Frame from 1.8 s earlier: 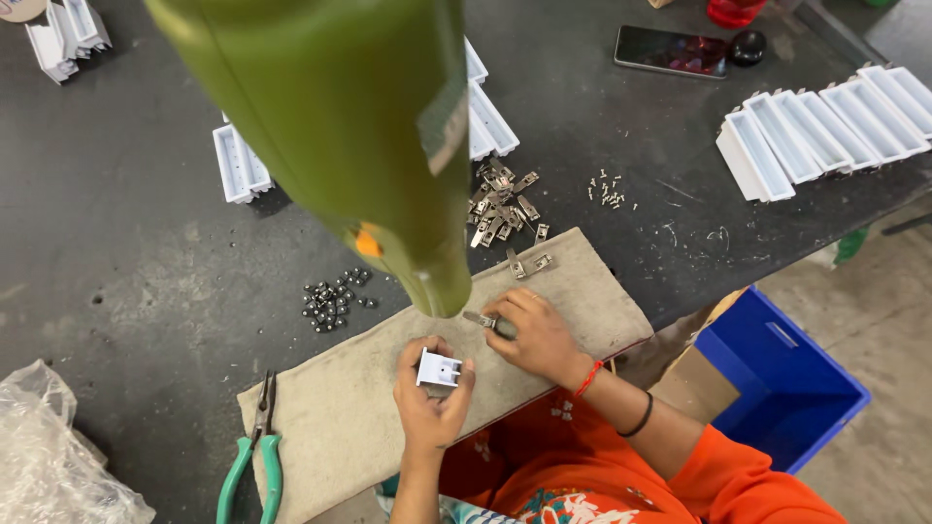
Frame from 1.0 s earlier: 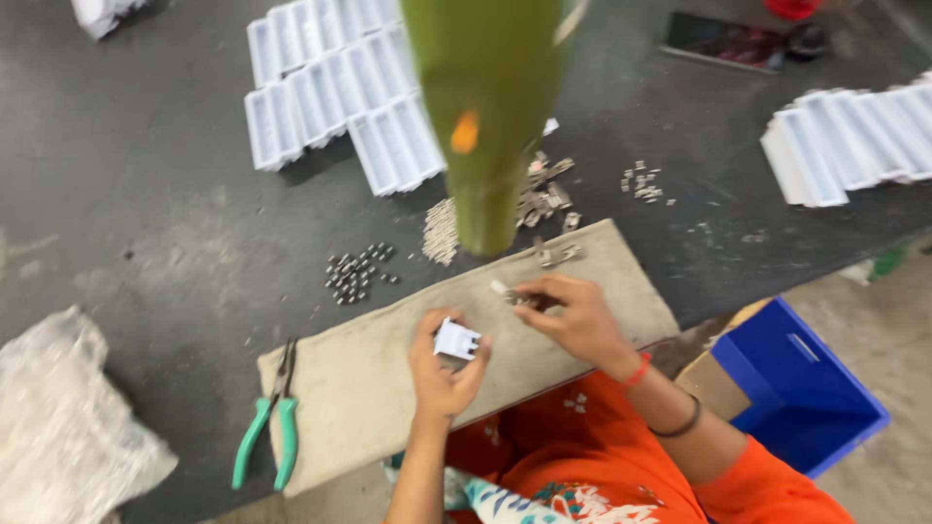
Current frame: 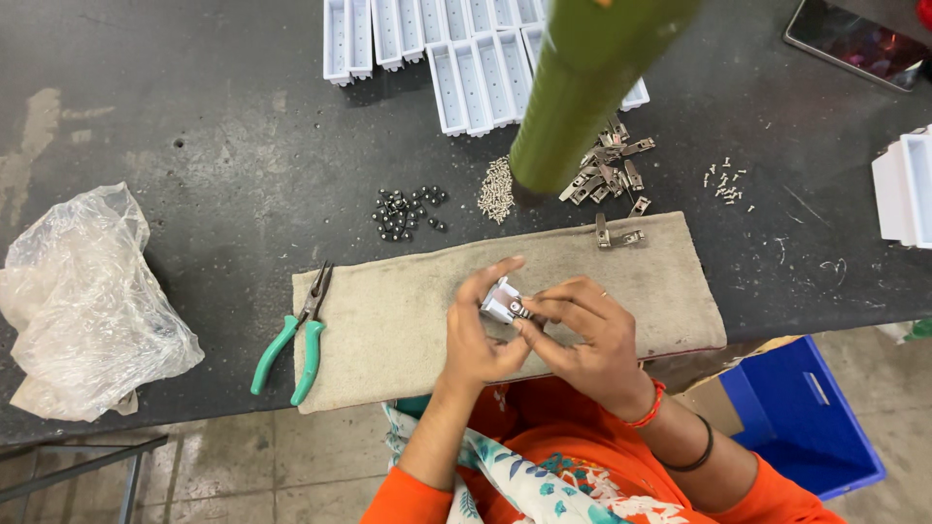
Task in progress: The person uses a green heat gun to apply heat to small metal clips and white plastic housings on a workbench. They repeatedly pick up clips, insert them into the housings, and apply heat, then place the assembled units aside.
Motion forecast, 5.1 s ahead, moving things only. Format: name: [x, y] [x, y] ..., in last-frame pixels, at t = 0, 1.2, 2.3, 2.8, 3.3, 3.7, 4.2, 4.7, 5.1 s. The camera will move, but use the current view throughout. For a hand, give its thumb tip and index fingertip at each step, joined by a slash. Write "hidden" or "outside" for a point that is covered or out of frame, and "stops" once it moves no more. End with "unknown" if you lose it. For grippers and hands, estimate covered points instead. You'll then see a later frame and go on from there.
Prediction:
small metal clip: [517, 307] [514, 314] [510, 316] [505, 316] [501, 318] [508, 314] [505, 304] stops
left hand: [525, 317]/[492, 268] [531, 322]/[487, 263] [538, 314]/[503, 280] [537, 312]/[500, 274] [535, 311]/[496, 269] [542, 306]/[507, 277] stops
right hand: [523, 325]/[530, 303] [522, 333]/[530, 313] [513, 330]/[523, 312] [518, 332]/[529, 299] [543, 318]/[553, 293] [538, 230]/[535, 221] [504, 211]/[510, 206] [518, 221]/[517, 211] [522, 219]/[517, 208]

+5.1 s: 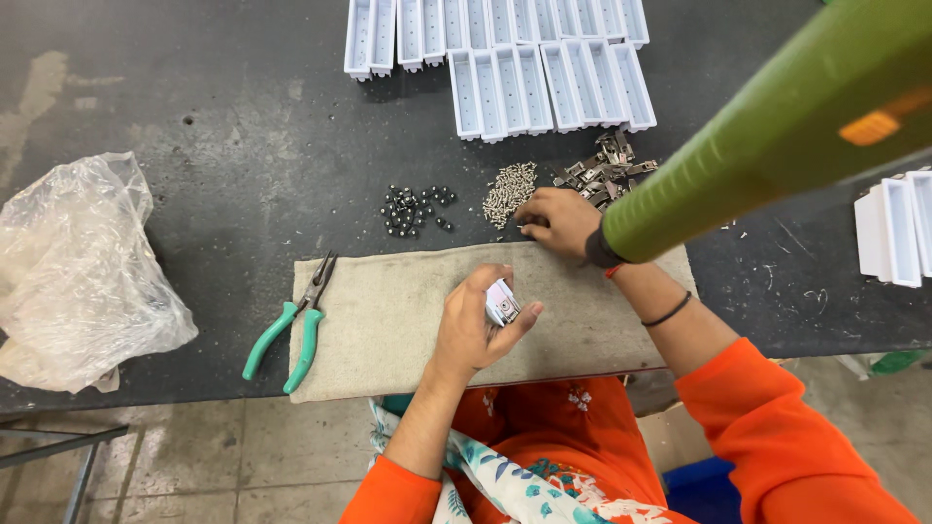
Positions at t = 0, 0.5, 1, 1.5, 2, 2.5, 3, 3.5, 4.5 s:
white plastic housing: [501, 303] [498, 302] [507, 306] [509, 302] [510, 296] [512, 293] [525, 291] [530, 289] [538, 309]
small metal clip: [507, 309] [504, 309] [514, 310] [518, 307] [518, 304] [518, 300] [534, 295] [538, 293] [553, 319]
green cylindrical power tool: [801, 116] [801, 116] [801, 116] [801, 116] [801, 116] [671, 61] [808, 264] [797, 262] [764, 333]
tiny silver screw: hidden hidden [517, 312] [520, 310] [519, 304] [518, 299] [534, 295] [539, 293] hidden
left hand: [539, 306]/[507, 269] [537, 306]/[504, 270] [538, 314]/[514, 271] [537, 311]/[510, 268] [539, 302]/[509, 263] [548, 292]/[510, 261] [554, 299]/[522, 256] [561, 299]/[527, 256] [578, 305]/[549, 280]
right hand: [522, 229]/[517, 218] [519, 234]/[517, 228] [535, 320]/[531, 304] [530, 311]/[530, 300] [530, 299]/[537, 292] [626, 113]/[661, 35] [731, 286]/[715, 258] [711, 286]/[701, 247] [687, 336]/[708, 287]

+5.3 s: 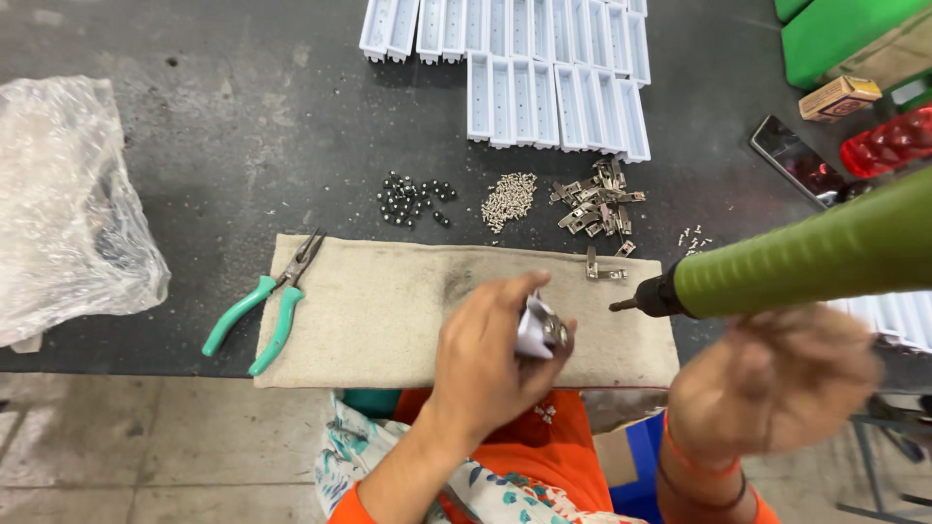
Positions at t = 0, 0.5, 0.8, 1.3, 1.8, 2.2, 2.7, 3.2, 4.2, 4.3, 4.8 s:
white plastic housing: [536, 329] [530, 373] [517, 356] [488, 290] [493, 306] [507, 309] [514, 308] [520, 305] [481, 321] [461, 328] [430, 345]
small metal clip: [550, 327] [548, 382] [534, 364] [496, 290] [500, 311] [514, 314] [523, 312] [529, 308] [548, 323] [540, 330] [506, 358]
green cylindrical power tool: [830, 250] [830, 250] [830, 250] outside [811, 115] [811, 275] [779, 289] [780, 299] [855, 152] stops
tiny silver screw: [549, 326] [546, 377] [531, 361] hidden hidden hidden hidden hidden hidden hidden hidden
left hand: [568, 327]/[539, 275] [556, 386]/[546, 316] [558, 364]/[514, 298] [524, 289]/[499, 262] [524, 306]/[500, 276] [536, 316]/[515, 280] [548, 313]/[521, 272] [551, 314]/[528, 272] [552, 328]/[549, 290] [534, 343]/[537, 316] [498, 356]/[506, 326]
right hand: [745, 350]/[782, 329] [549, 406]/[581, 377] [535, 392]/[564, 354] [656, 36]/outside [880, 192]/[722, 131] outside/[796, 226] [917, 381]/[785, 257] [924, 385]/[779, 262] [595, 272]/[575, 267] [539, 316]/[511, 311] [511, 343]/[497, 333]

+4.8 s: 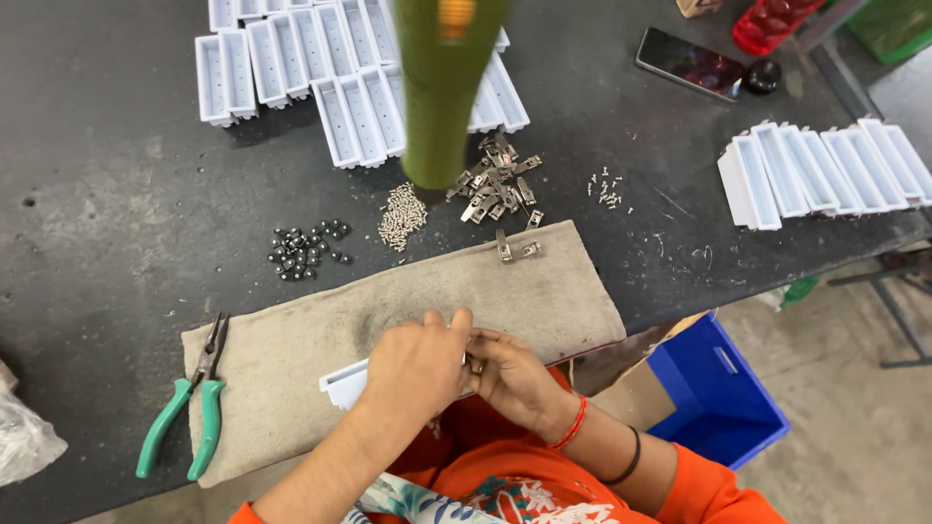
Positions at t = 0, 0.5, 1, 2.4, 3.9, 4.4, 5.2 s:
white plastic housing: [386, 376] [383, 373] [399, 362] [407, 337] [397, 337] [396, 344] [394, 331]
small metal clip: [467, 360] [464, 352] [460, 338] [461, 311] stops
left hand: [457, 362]/[454, 331] [462, 368]/[454, 326] [463, 366]/[449, 310] [444, 320]/[400, 303] [432, 319]/[389, 304] [431, 328]/[386, 310] [433, 314]/[377, 292]
right hand: [471, 342]/[455, 338] [476, 338]/[459, 332] [484, 328]/[459, 322] [468, 334]/[464, 323] [532, 365]/[520, 394] [577, 245]/[570, 237] [498, 312]/[500, 298]

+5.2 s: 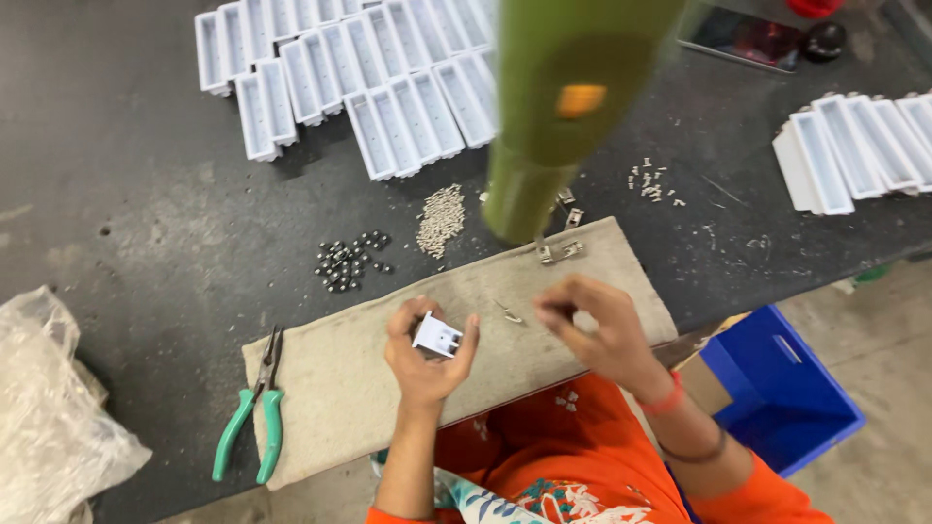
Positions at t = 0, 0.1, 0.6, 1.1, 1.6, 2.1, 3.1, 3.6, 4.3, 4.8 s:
white plastic housing: [437, 336] [438, 336] [440, 337] [438, 338] [448, 344] [455, 346] [455, 349] [454, 353] [472, 343] [474, 340]
small metal clip: [508, 313] [508, 313] [508, 313] [508, 313] [514, 319] [520, 308] [468, 355] [462, 358] [480, 349] [483, 346]
left hand: [474, 318]/[419, 299] [474, 317]/[420, 298] [471, 317]/[424, 299] [469, 318]/[423, 302] [480, 325]/[439, 310] [489, 328]/[448, 314] [502, 349]/[443, 321] [486, 338]/[450, 318] [505, 335]/[471, 309] [515, 339]/[469, 308]
right hand: [540, 314]/[541, 301] [570, 393]/[568, 376] outside outside/[718, 509] [522, 333]/[527, 320] [524, 333]/[528, 306] [476, 368]/[473, 347] [494, 278]/[491, 268] [455, 261]/[457, 256] [469, 252]/[469, 247]

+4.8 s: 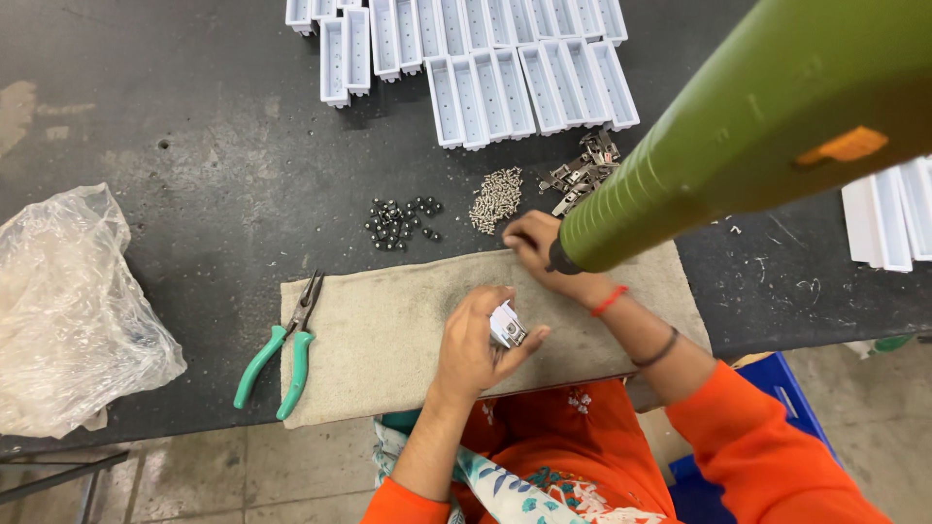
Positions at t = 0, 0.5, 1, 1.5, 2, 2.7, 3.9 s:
white plastic housing: [507, 325] [507, 323] [510, 320] [511, 315] [505, 309] [506, 308] [527, 303]
small metal clip: [514, 332] [516, 329] [517, 327] [519, 320] [513, 315] [514, 315] [534, 306]
green cylindrical power tool: [779, 109] [779, 109] [779, 109] [779, 109] [803, 75] [808, 117] [746, 259]
tiny silver screw: hidden hidden [520, 334] [517, 317] [512, 311] [511, 311] [537, 303]
left hand: [547, 332]/[509, 291] [539, 335]/[510, 290] [546, 331]/[512, 289] [552, 320]/[511, 281] [544, 313]/[503, 276] [544, 311]/[503, 275] [561, 308]/[523, 266]
right hand: [508, 239]/[509, 235] [529, 338]/[524, 322] [528, 333]/[526, 322] [608, 240]/[594, 232] [725, 173]/[726, 12] [682, 227]/[665, 119] [748, 280]/[729, 228]

